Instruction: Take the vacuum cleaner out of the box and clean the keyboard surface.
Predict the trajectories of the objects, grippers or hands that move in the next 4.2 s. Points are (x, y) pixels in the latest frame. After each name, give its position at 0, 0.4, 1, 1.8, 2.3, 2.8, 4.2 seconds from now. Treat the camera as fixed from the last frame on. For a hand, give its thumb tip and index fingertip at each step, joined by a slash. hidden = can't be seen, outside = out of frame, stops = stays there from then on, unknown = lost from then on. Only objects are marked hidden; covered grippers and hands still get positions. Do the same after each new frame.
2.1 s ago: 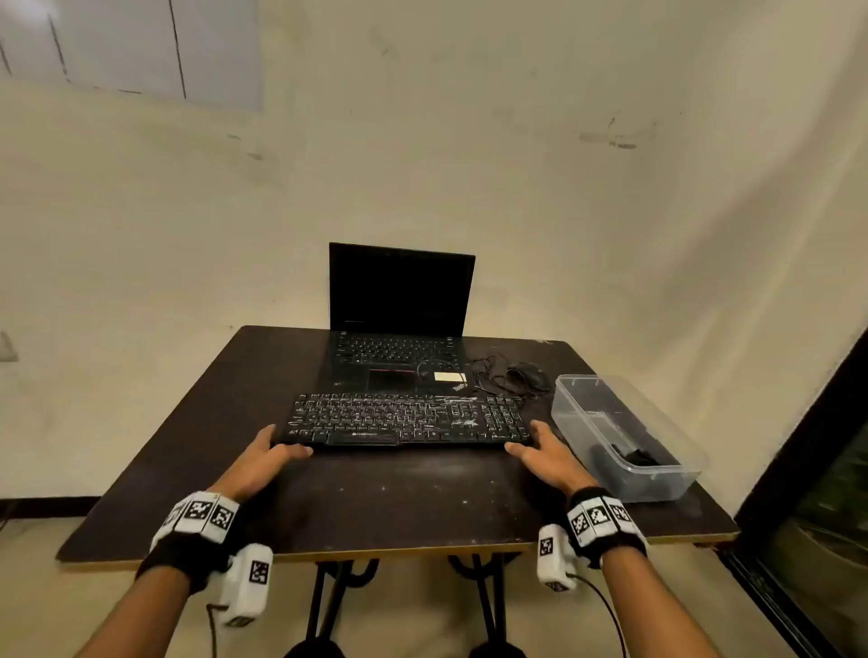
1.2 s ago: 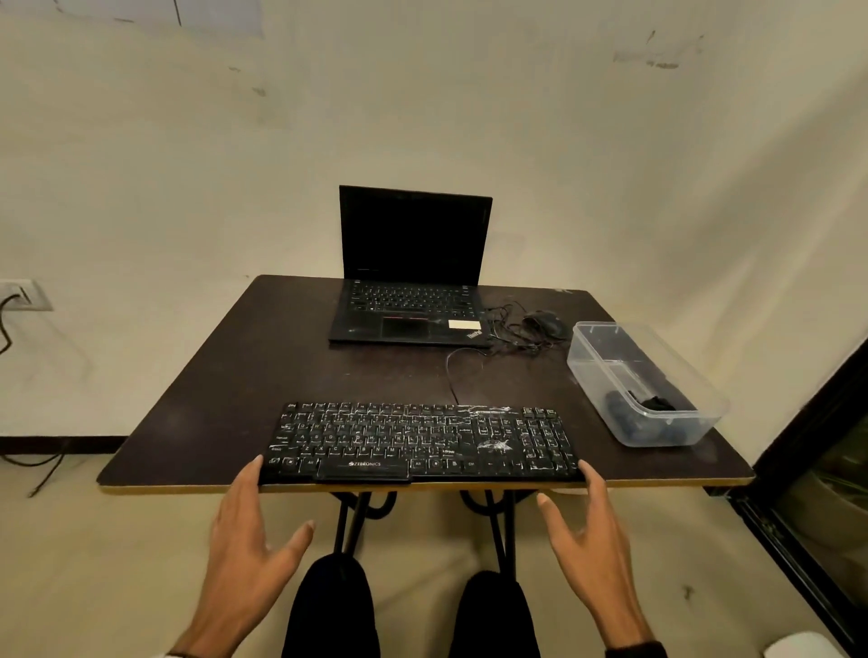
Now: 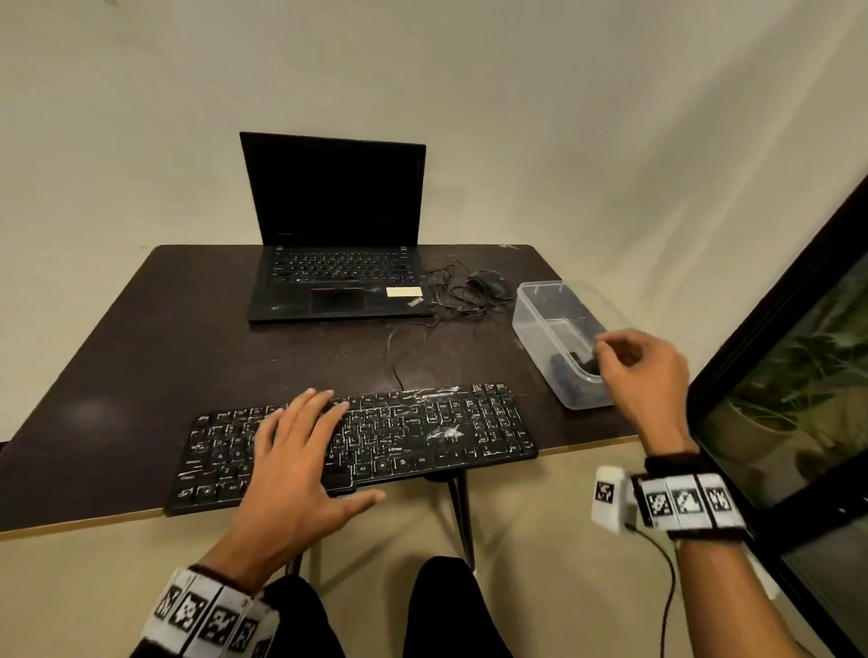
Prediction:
small black handheld vacuum cleaner: (586, 364) (581, 359) (592, 343) (505, 413) (499, 410) (505, 402) (498, 385)
left hand: (383, 496)/(346, 407) (392, 488)/(349, 380) (374, 491)/(336, 383) (370, 491)/(334, 398) (371, 490)/(333, 397) (387, 491)/(350, 387) (413, 484)/(372, 388)
right hand: (598, 347)/(591, 343) (580, 362)/(579, 362) (579, 334)/(594, 327) (508, 411)/(485, 398) (505, 410)/(486, 392) (503, 416)/(497, 374) (490, 408)/(491, 383)

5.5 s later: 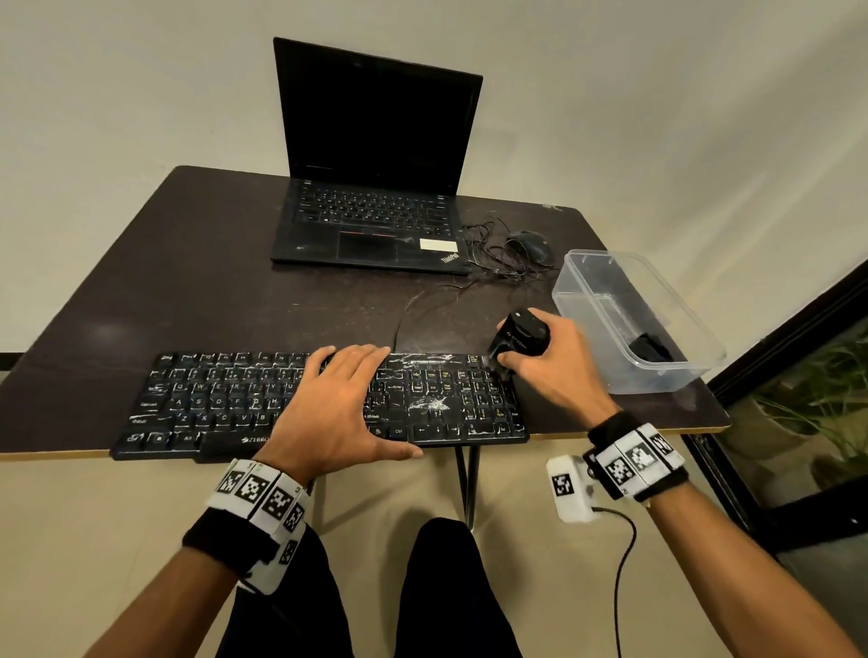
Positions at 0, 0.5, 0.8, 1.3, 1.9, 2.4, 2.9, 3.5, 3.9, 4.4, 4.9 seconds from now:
small black handheld vacuum cleaner: (518, 339) (515, 332) (515, 333) (505, 329) (492, 331) (493, 325) (486, 329) (484, 325) (483, 334) (510, 335) (508, 333)
right hand: (503, 357)/(504, 337) (501, 352)/(504, 333) (498, 355)/(502, 336) (491, 351)/(494, 332) (476, 354)/(479, 336) (479, 347)/(482, 330) (480, 356)/(471, 334) (479, 350)/(476, 334) (471, 359)/(468, 341) (499, 358)/(496, 338) (496, 354)/(494, 332)

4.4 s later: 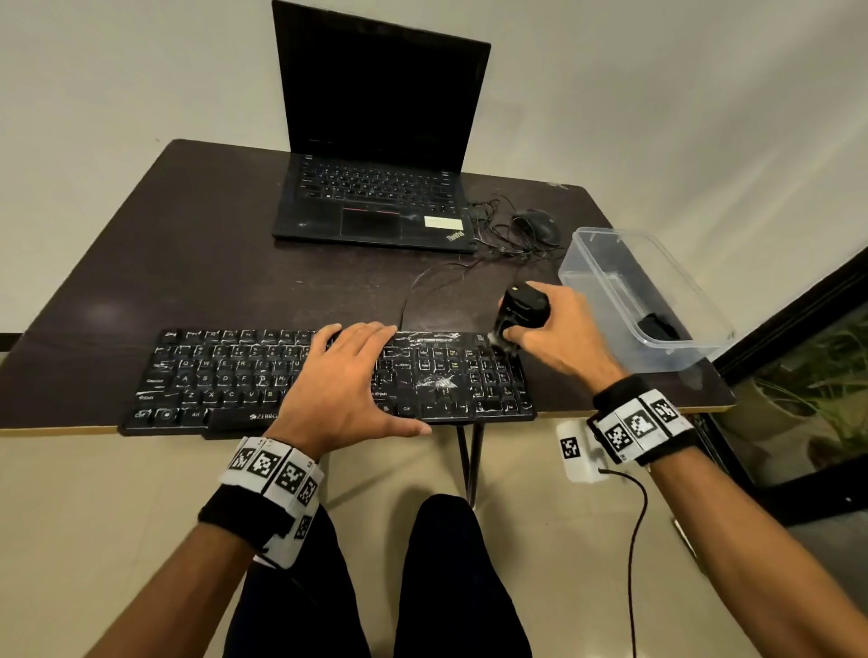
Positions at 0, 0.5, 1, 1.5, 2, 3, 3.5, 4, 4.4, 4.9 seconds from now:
small black handheld vacuum cleaner: (519, 313) (517, 312) (502, 315) (536, 325) (537, 330) (525, 329) (514, 330) stops
right hand: (507, 337)/(505, 317) (505, 333)/(503, 311) (488, 338)/(486, 317) (522, 348)/(524, 330) (523, 358)/(517, 334) (510, 359)/(504, 336) (504, 358)/(500, 337) (512, 362)/(495, 340) (513, 365)/(492, 344) (510, 359)/(495, 335)

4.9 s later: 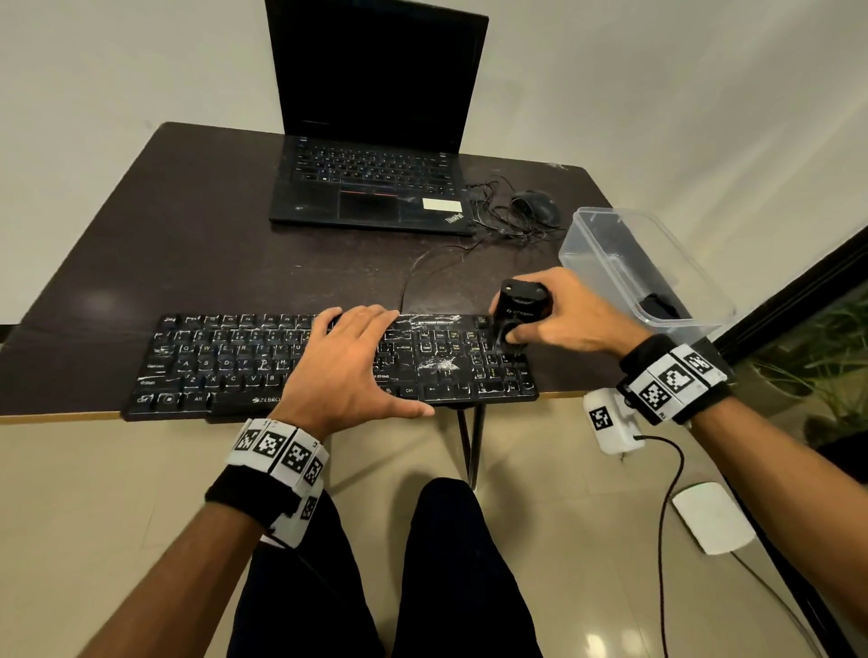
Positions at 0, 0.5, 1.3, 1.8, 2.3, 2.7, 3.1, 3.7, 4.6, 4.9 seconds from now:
small black handheld vacuum cleaner: (519, 309) (517, 300) (498, 309) (489, 299) (482, 302) (487, 294) (491, 295) (497, 308) (491, 335) (522, 331)
right hand: (512, 340)/(496, 317) (499, 324)/(497, 303) (492, 337)/(481, 315) (483, 329)/(466, 307) (478, 335)/(468, 314) (478, 325)/(469, 304) (478, 326)/(470, 303) (482, 337)/(480, 315) (479, 359)/(476, 338) (505, 357)/(500, 334)

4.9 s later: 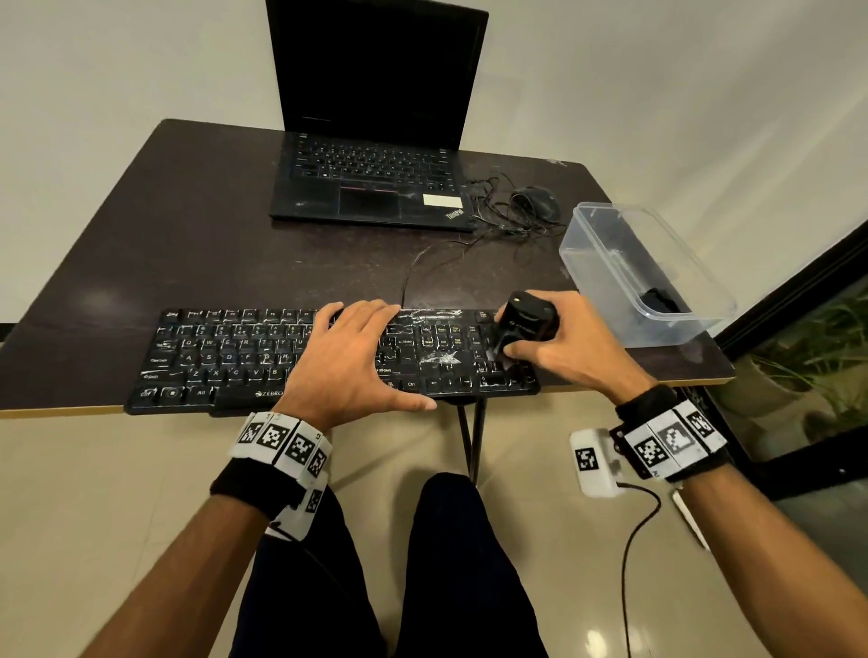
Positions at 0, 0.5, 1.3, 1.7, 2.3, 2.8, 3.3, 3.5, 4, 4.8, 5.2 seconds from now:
small black handheld vacuum cleaner: (523, 324) (504, 323) (494, 333) (515, 320) (503, 344) (517, 359) (547, 365) (557, 360) (547, 338) (532, 366) (532, 353)
right hand: (507, 351)/(502, 327) (489, 352)/(484, 329) (485, 366)/(484, 339) (500, 355)/(506, 329) (483, 371)/(487, 345) (501, 378)/(506, 351) (520, 382)/(529, 356) (528, 379)/(539, 354) (525, 369)/(521, 340) (519, 391)/(507, 369) (522, 383)/(510, 361)

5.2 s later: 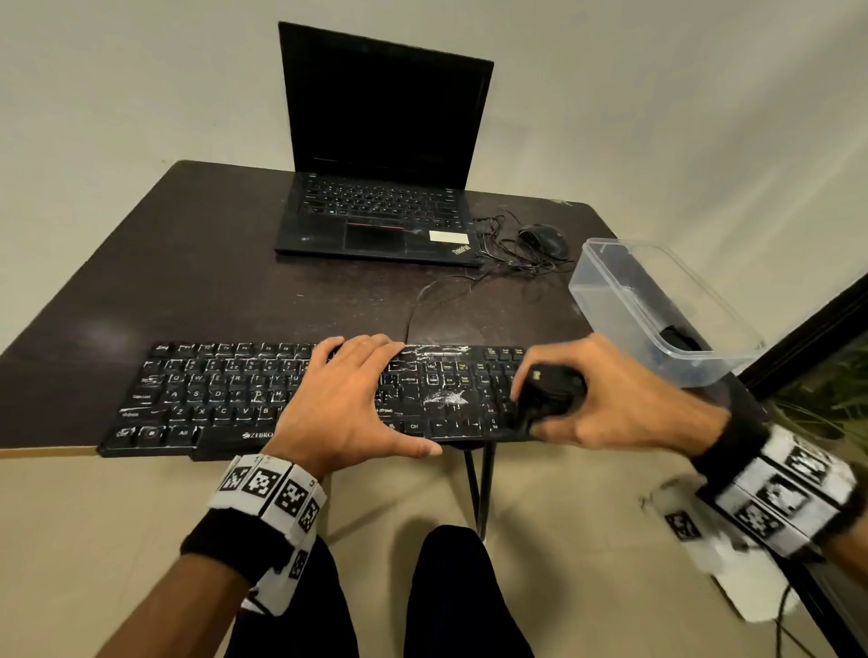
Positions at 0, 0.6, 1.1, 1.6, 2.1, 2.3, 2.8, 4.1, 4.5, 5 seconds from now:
small black handheld vacuum cleaner: (548, 393) (548, 404) (549, 385) (530, 384) (514, 399) (510, 388) (494, 354) (494, 317) (475, 330) (470, 315)
right hand: (537, 426)/(523, 401) (539, 435)/(524, 408) (539, 415)/(524, 388) (521, 418)/(504, 390) (510, 429)/(489, 406) (507, 417)/(487, 393) (490, 386)/(475, 362) (485, 346)/(475, 321) (470, 357)/(456, 335) (463, 347)/(452, 324)

